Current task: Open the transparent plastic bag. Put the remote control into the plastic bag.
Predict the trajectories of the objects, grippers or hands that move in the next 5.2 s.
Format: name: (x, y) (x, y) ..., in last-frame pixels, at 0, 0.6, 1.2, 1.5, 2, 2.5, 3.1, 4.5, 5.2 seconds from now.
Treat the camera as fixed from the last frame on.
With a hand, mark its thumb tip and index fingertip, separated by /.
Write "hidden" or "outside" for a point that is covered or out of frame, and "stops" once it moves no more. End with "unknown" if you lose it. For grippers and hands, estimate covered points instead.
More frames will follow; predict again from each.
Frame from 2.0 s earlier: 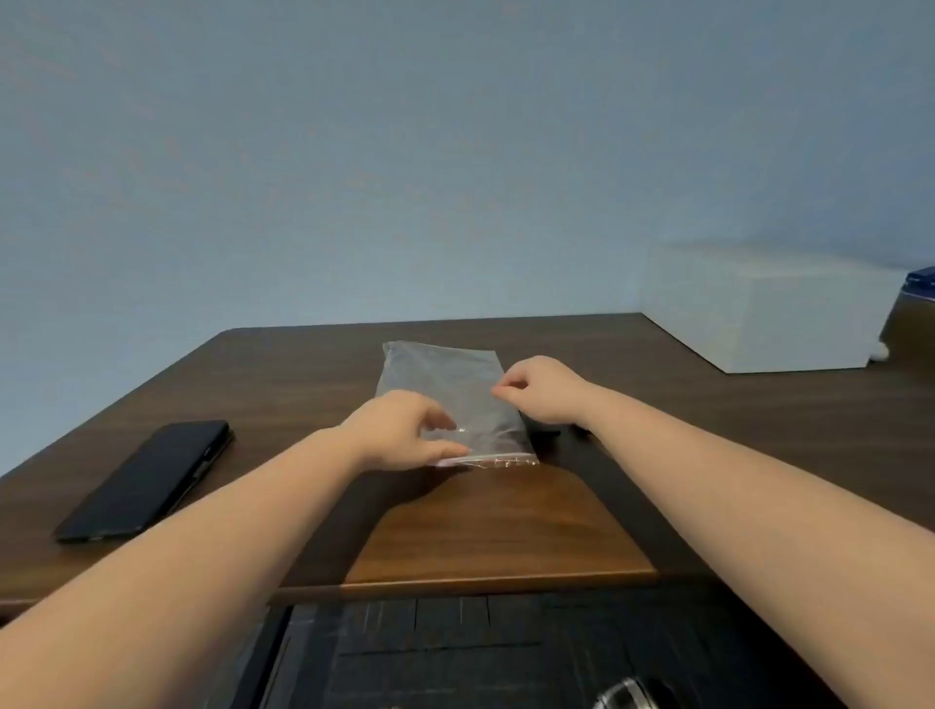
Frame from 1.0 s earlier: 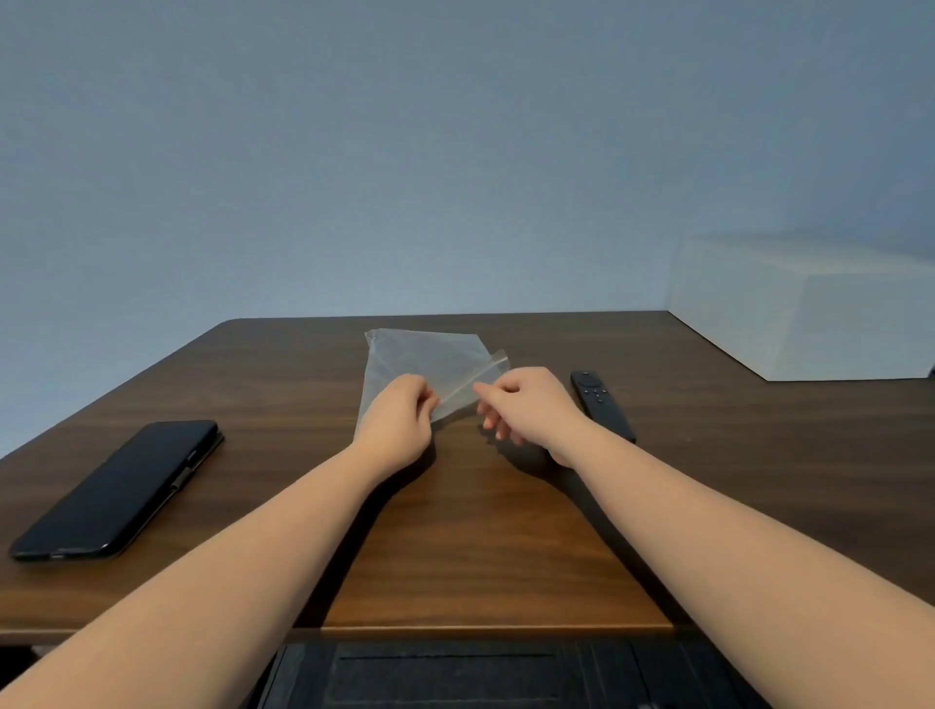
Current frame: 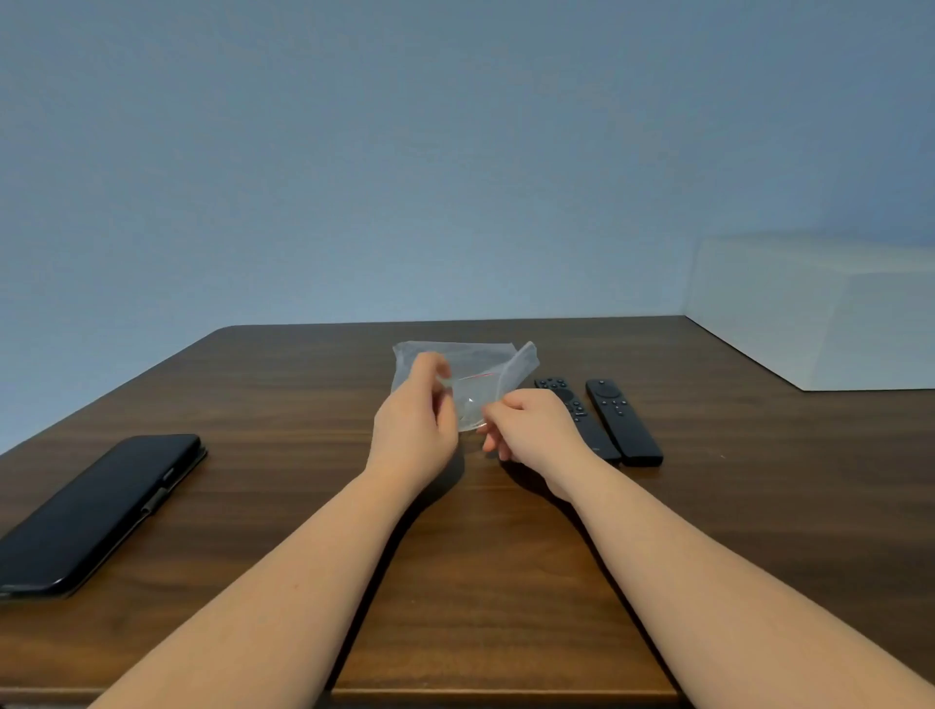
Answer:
transparent zip plastic bag: (467, 379) (461, 380) (469, 380) (465, 388) (470, 393) (447, 384) (481, 389) stops
black remote with many buttons: (579, 418) (579, 418) (579, 418) (563, 405) (537, 292) (463, 406) (485, 427) (450, 384) (444, 376)
slim black remote: (624, 421) (624, 421) (624, 421) (624, 421) (624, 421) (624, 421) (624, 421) (624, 421) (604, 400)
left hand: (445, 392)/(454, 378) (387, 400)/(413, 345) (411, 379)/(424, 343) (406, 370)/(405, 360) (422, 387)/(432, 387) (388, 369)/(397, 384) (461, 396)/(467, 390) (471, 408)/(472, 407) (452, 390)/(453, 408)
right hand: (492, 406)/(482, 434) (504, 400)/(493, 427) (553, 390)/(568, 378) (562, 421)/(567, 393) (537, 333)/(542, 304) (491, 427)/(475, 408) (469, 449)/(476, 406) (498, 422)/(469, 425) (609, 423)/(616, 387)

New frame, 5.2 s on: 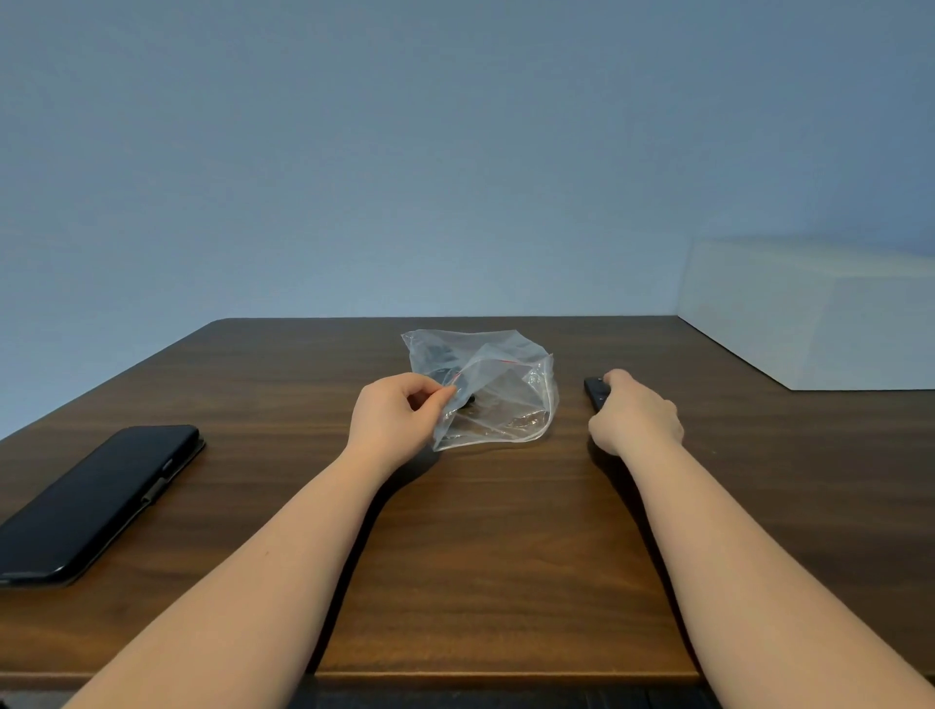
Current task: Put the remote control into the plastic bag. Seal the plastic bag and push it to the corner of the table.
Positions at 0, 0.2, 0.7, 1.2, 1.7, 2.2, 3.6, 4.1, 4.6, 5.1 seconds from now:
slim black remote: (602, 395) (600, 380) (488, 415) (503, 400) (523, 417) (509, 400) (482, 369) stops
left hand: (452, 384)/(452, 401) (450, 386)/(449, 402) (442, 380)/(441, 400) (463, 386)/(460, 403) (454, 384)/(452, 405) (454, 385)/(453, 405) (474, 414)/(467, 379) (466, 429)/(466, 429) (452, 411)/(456, 409) (460, 415)/(464, 417)
right hand: (604, 419)/(611, 383) (599, 392)/(609, 356) (507, 431)/(492, 411) (501, 416)/(505, 403) (529, 468)/(520, 401) (504, 416)/(533, 427) (586, 378)/(563, 377) (538, 387)/(509, 367) (490, 410)/(481, 406) (466, 419)/(461, 419)

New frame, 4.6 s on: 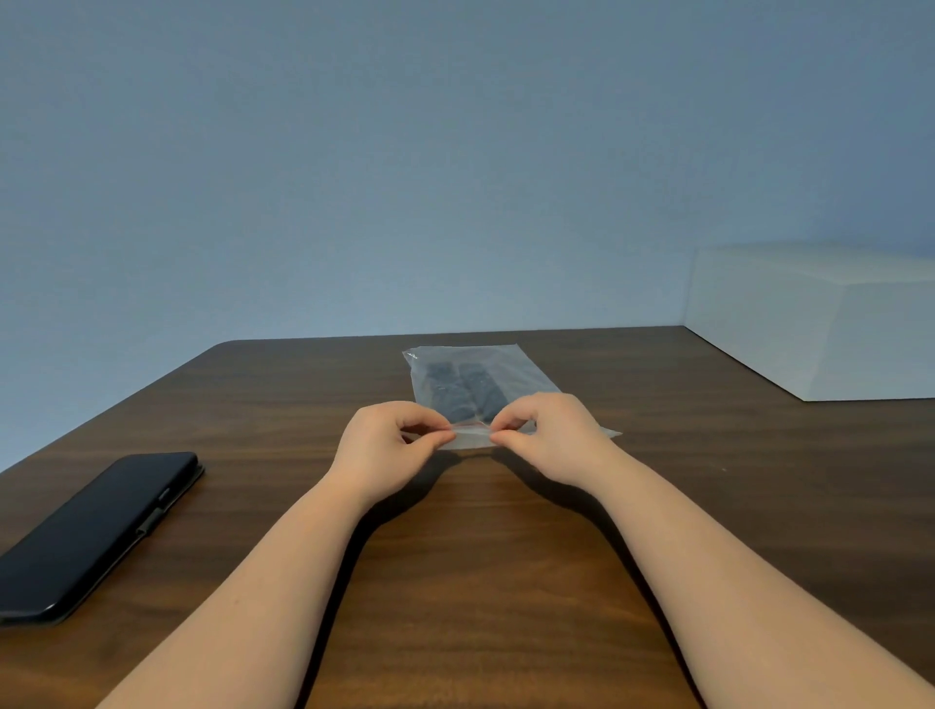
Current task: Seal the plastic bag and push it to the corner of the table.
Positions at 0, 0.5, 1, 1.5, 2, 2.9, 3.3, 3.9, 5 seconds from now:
transparent zip plastic bag: (485, 392) (488, 394) (487, 394) (487, 392) (477, 392) (478, 395) (482, 398) (481, 404) (632, 376)
black remote with many buttons: (447, 392) (447, 392) (447, 392) (447, 392) (447, 392) (447, 392) (447, 392) (446, 389) (610, 353)
slim black remote: (484, 392) (484, 392) (484, 392) (484, 392) (484, 392) (484, 392) (484, 392) (482, 391) (632, 358)
left hand: (452, 432)/(455, 431) (460, 437)/(464, 439) (452, 435)/(460, 437) (452, 436)/(461, 442) (432, 423)/(438, 428) (406, 424)/(410, 434) (407, 430)/(408, 440) (449, 425)/(434, 404) (626, 395)/(595, 372)
right hand: (491, 431)/(481, 427) (466, 440)/(462, 440) (454, 439)/(450, 434) (456, 432)/(450, 436) (497, 422)/(496, 440) (563, 422)/(558, 441) (579, 421)/(587, 436) (540, 428)/(536, 416) (694, 403)/(679, 388)

